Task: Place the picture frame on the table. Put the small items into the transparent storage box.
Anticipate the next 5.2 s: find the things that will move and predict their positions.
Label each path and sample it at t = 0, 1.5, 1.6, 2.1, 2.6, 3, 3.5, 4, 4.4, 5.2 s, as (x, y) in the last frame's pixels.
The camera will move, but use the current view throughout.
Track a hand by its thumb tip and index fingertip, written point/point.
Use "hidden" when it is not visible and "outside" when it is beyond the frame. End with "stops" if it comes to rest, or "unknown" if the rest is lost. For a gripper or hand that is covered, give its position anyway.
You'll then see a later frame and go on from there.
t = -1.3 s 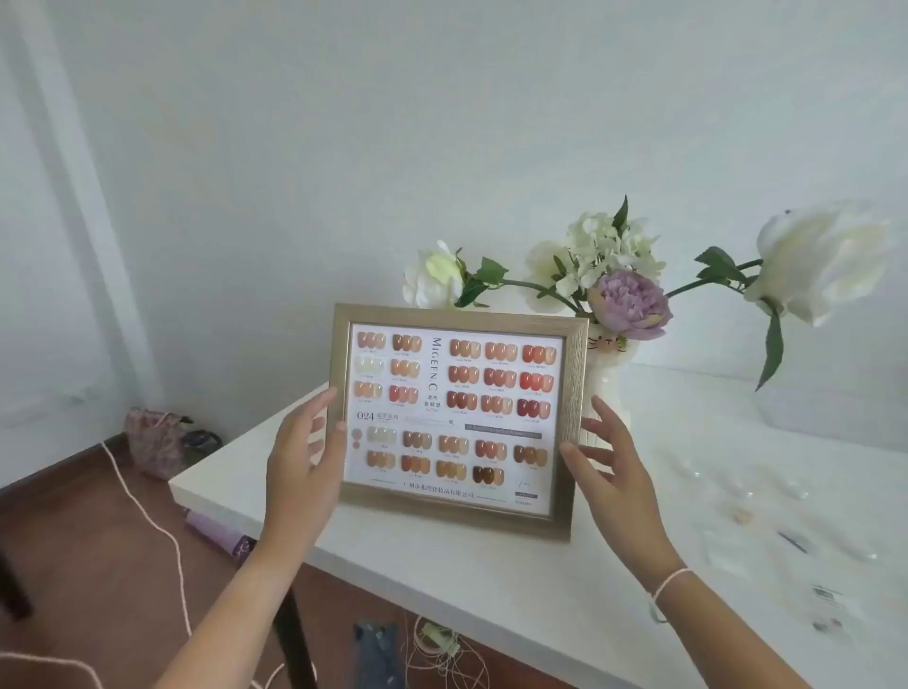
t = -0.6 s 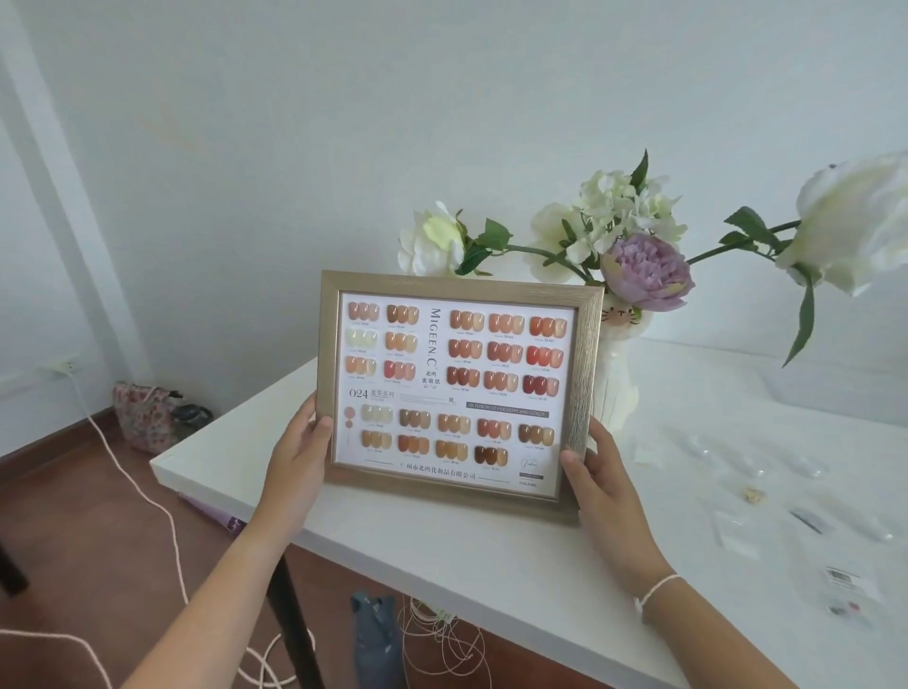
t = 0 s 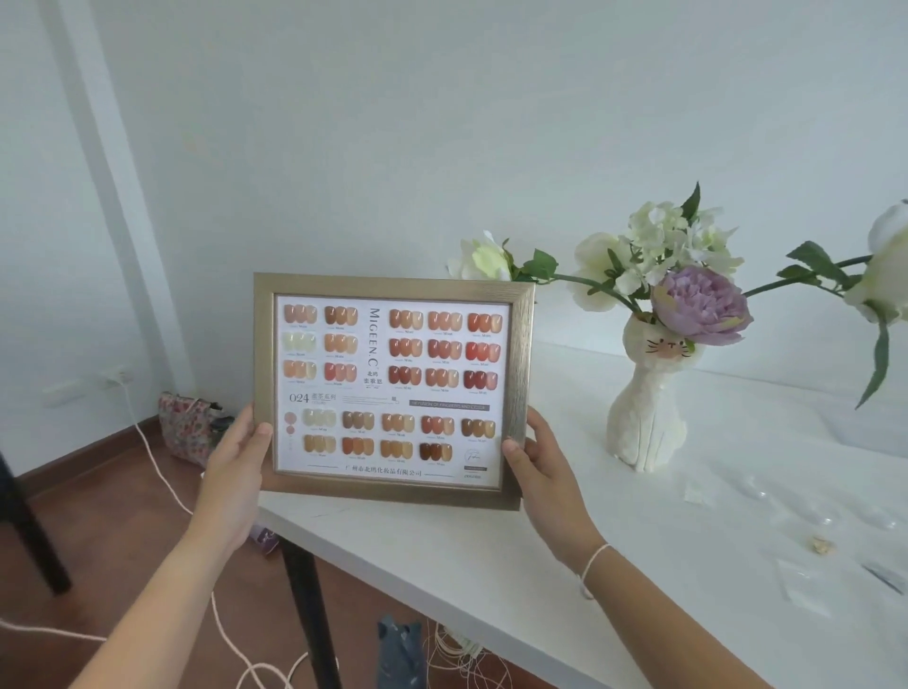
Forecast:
gold picture frame with nail color chart: (392, 389) (442, 335) (452, 334) (475, 332) (489, 318) (488, 329) stops
left hand: (267, 424)/(267, 391) (365, 358)/(375, 334) (375, 358)/(386, 335) (398, 354)/(411, 331) (414, 337)/(425, 314) (414, 348)/(425, 326) (414, 347)/(421, 326) (404, 354)/(392, 340) (401, 375)/(396, 359) (587, 470)/(596, 449)
right hand: (504, 438)/(505, 403) (521, 363)/(517, 340) (533, 357)/(525, 348) (553, 336)/(539, 339) (565, 324)/(550, 327) (563, 343)/(549, 349) (559, 354)/(561, 346) (565, 372)/(578, 354) (563, 400)/(570, 375) (726, 521)/(712, 484)

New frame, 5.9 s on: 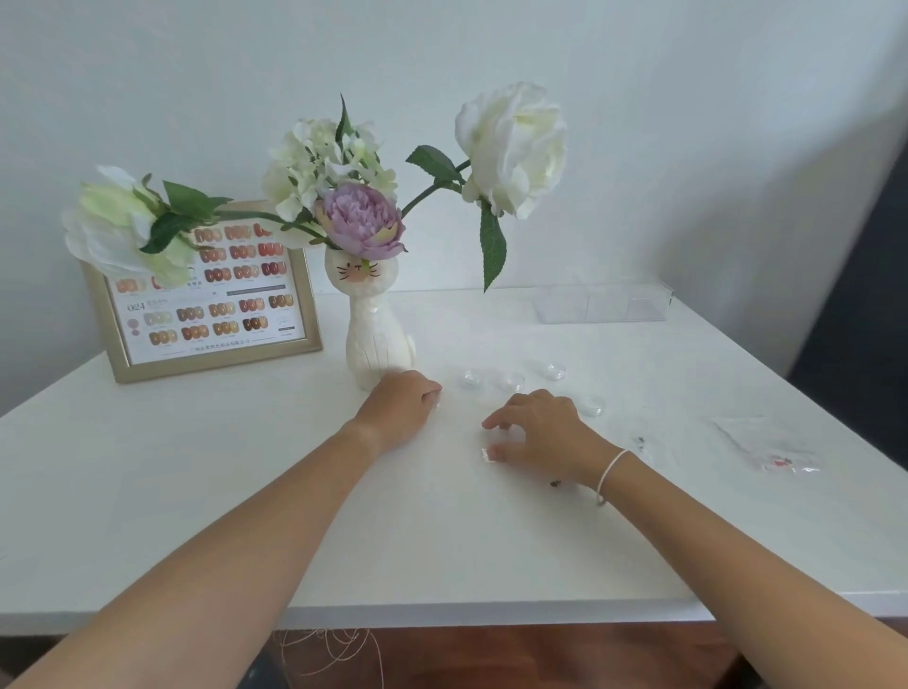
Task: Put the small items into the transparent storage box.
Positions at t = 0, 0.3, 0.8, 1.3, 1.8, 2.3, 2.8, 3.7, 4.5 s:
small bag of purple glitter: hidden (440, 402) (496, 383) (555, 303) (550, 278) (549, 274) hidden hidden hidden
small white-backed bag of silver charms: (492, 452) (503, 457) (579, 341) (593, 268) (568, 291) (564, 311) stops
left hand: (419, 395)/(419, 416) (427, 387)/(439, 381) (491, 363)/(499, 359) (547, 286)/(555, 283) (544, 260)/(551, 258) (541, 257)/(547, 258) (545, 276)/(551, 275) (482, 360)/(495, 362) (493, 403)/(494, 398)
right hand: (480, 446)/(478, 422) (497, 436)/(483, 426) (590, 325)/(581, 317) (611, 254)/(605, 249) (577, 273)/(568, 271) (582, 269)/(575, 274) (585, 293)/(579, 294) (541, 384)/(531, 378) (541, 412)/(548, 402)

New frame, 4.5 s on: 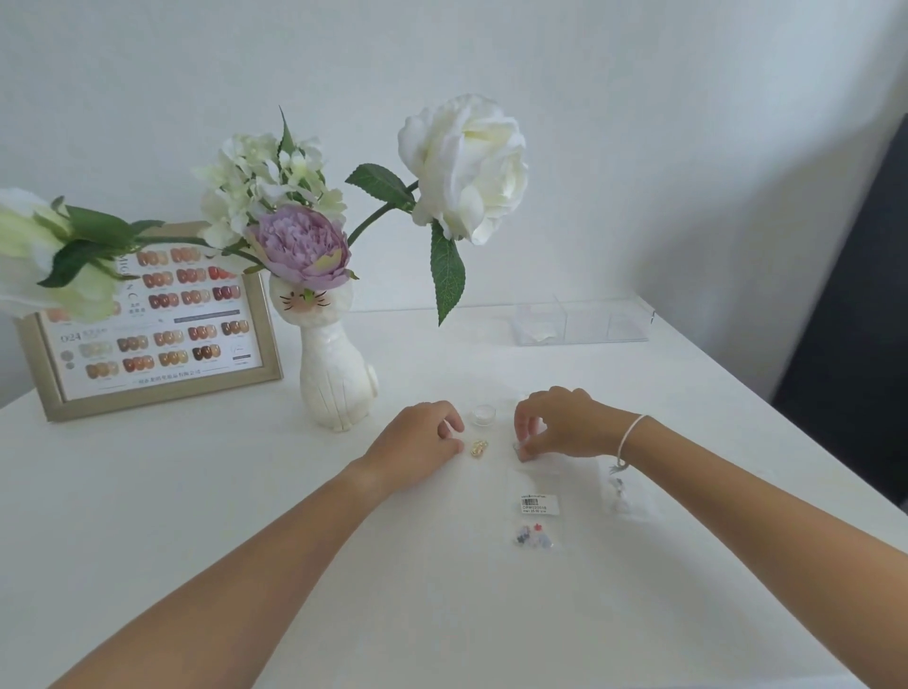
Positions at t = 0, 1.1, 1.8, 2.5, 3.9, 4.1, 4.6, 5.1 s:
small bag of gold charms: (478, 448) (523, 340) (535, 283) (535, 324) stops
small bag of silver glitter: (524, 453) (565, 302) (543, 303) hidden hidden hidden hidden hidden
small round clear glitter jar: (482, 416) (482, 416) (482, 416) (482, 416) (489, 410) (490, 406) (494, 382) (558, 301)
small round clear glitter jar: (527, 401) (527, 401) (527, 401) (527, 401) (529, 395) (534, 394) (558, 363) (610, 285)
left hand: (460, 440)/(461, 435) (508, 315)/(517, 316) (523, 259)/(530, 263) (523, 298)/(530, 297) (494, 406)/(501, 398) (494, 403)/(501, 397) (498, 383)/(504, 377) (565, 303)/(563, 299)
right hand: (512, 451)/(519, 440) (576, 305)/(578, 303) (555, 294)/(546, 298) (573, 311)/(561, 316) (527, 394)/(529, 393) (532, 393)/(535, 391) (557, 365)/(563, 365) (612, 284)/(613, 286)

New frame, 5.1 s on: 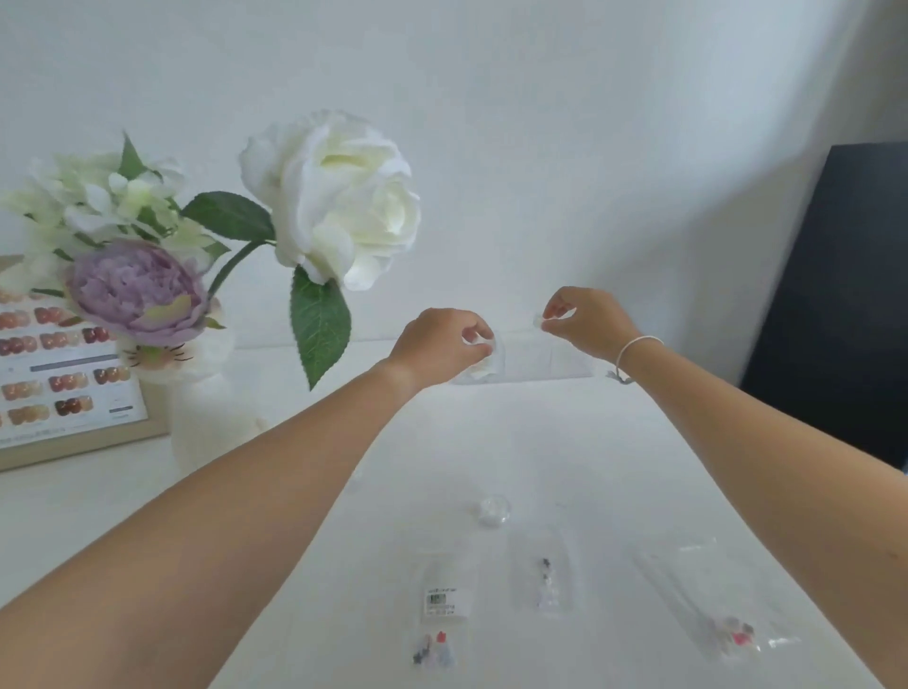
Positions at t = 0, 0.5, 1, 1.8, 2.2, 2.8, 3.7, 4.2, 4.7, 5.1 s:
small round clear glitter jar: (347, 472) (347, 472) (347, 472) (347, 472) (347, 472) (348, 477) (431, 403) (519, 340) (515, 354) (509, 367)
small round clear glitter jar: (484, 342) (520, 331) (507, 356) hidden hidden hidden hidden hidden hidden hidden
small round clear glitter jar: (542, 322) (545, 319) (541, 322) (526, 354) hidden hidden hidden hidden hidden hidden
small round jar of white flakes: (492, 510) (492, 510) (492, 510) (492, 510) (492, 510) (494, 509) (528, 377) (560, 327) (550, 329) (535, 330)
left hand: (491, 345)/(490, 339) (522, 329)/(519, 328) (505, 346)/(504, 345) (469, 338)/(474, 340) (431, 372)/(438, 373) (345, 489)/(358, 467) (440, 403)/(440, 404) (521, 338)/(520, 336) (522, 355)/(512, 351) (520, 332)/(521, 332)
right hand: (543, 321)/(545, 324) (545, 318)/(550, 319) (541, 319)/(547, 320) (526, 344)/(526, 344) (507, 348)/(504, 349) (479, 529)/(472, 505) (521, 380)/(520, 369) (556, 326)/(560, 320) (547, 329)/(553, 325) (530, 332)/(537, 326)

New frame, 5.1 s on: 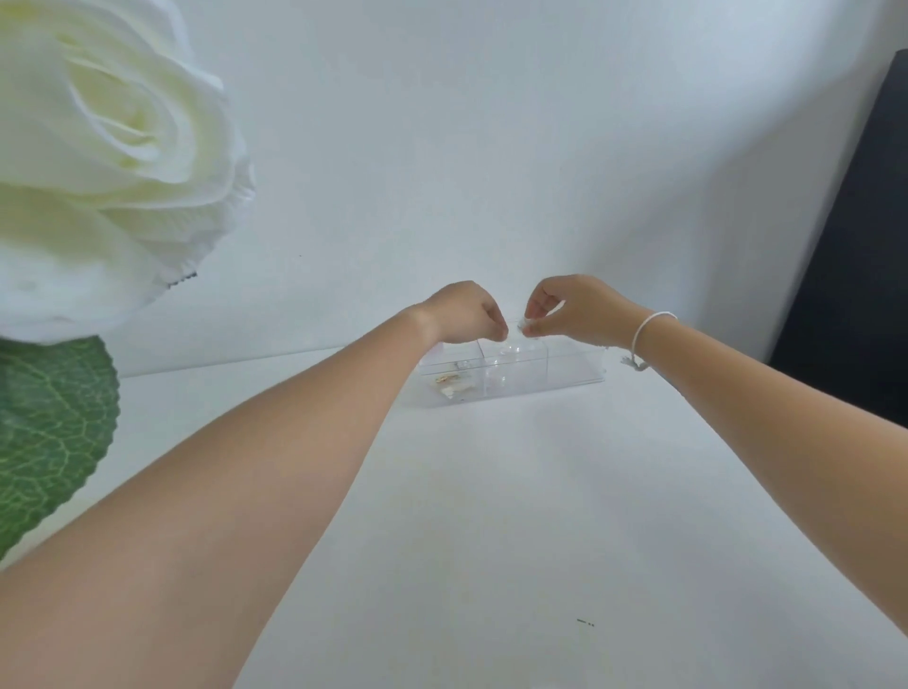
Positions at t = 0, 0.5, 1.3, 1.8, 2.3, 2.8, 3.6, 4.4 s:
small round jar of white flakes: (526, 327) (516, 354) (519, 372) hidden hidden hidden hidden hidden
clear bag of charms with barcode label: outside outside outside outside outside outside (540, 312) (562, 366)
clear bag with dark charms: outside outside outside outside outside (584, 688) (639, 335) (583, 303)
left hand: (506, 331)/(507, 330) (435, 353)/(428, 331) (426, 365)/(420, 341) (403, 503)/(415, 465) outside outside (518, 283)/(534, 271) (517, 301)/(525, 293)
right hand: (519, 330)/(528, 321) (512, 355)/(518, 349) (526, 332)/(531, 337) (565, 587)/(569, 589) outside/(533, 655) (561, 669)/(542, 661) (660, 299)/(631, 292) (596, 268)/(575, 263)

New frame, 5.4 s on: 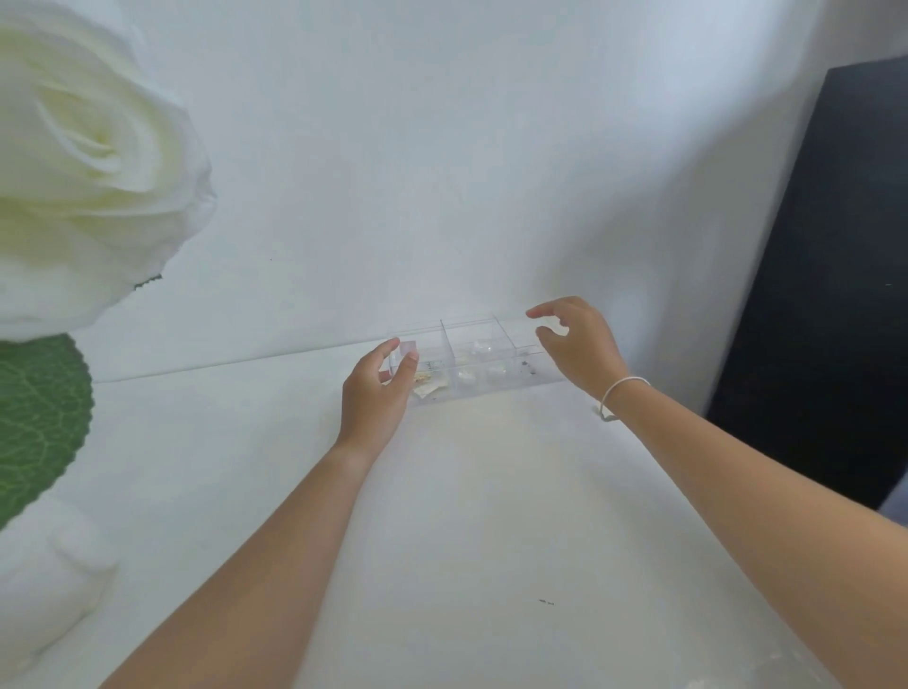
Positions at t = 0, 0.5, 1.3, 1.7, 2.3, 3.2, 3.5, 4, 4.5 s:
clear bag with red charms: outside outside (733, 679) (592, 424) (534, 317) (530, 351) stops
left hand: (411, 350)/(397, 338) (397, 381)/(384, 361) (393, 430)/(381, 403) (417, 454)/(402, 432) stops
right hand: (546, 327)/(527, 316) (604, 491)/(590, 482) (723, 662)/(716, 659) (604, 404)/(600, 398) (553, 294)/(521, 291) (529, 312)/(525, 292) (546, 319)/(545, 305) (554, 337)/(553, 319) (552, 336)/(552, 320)

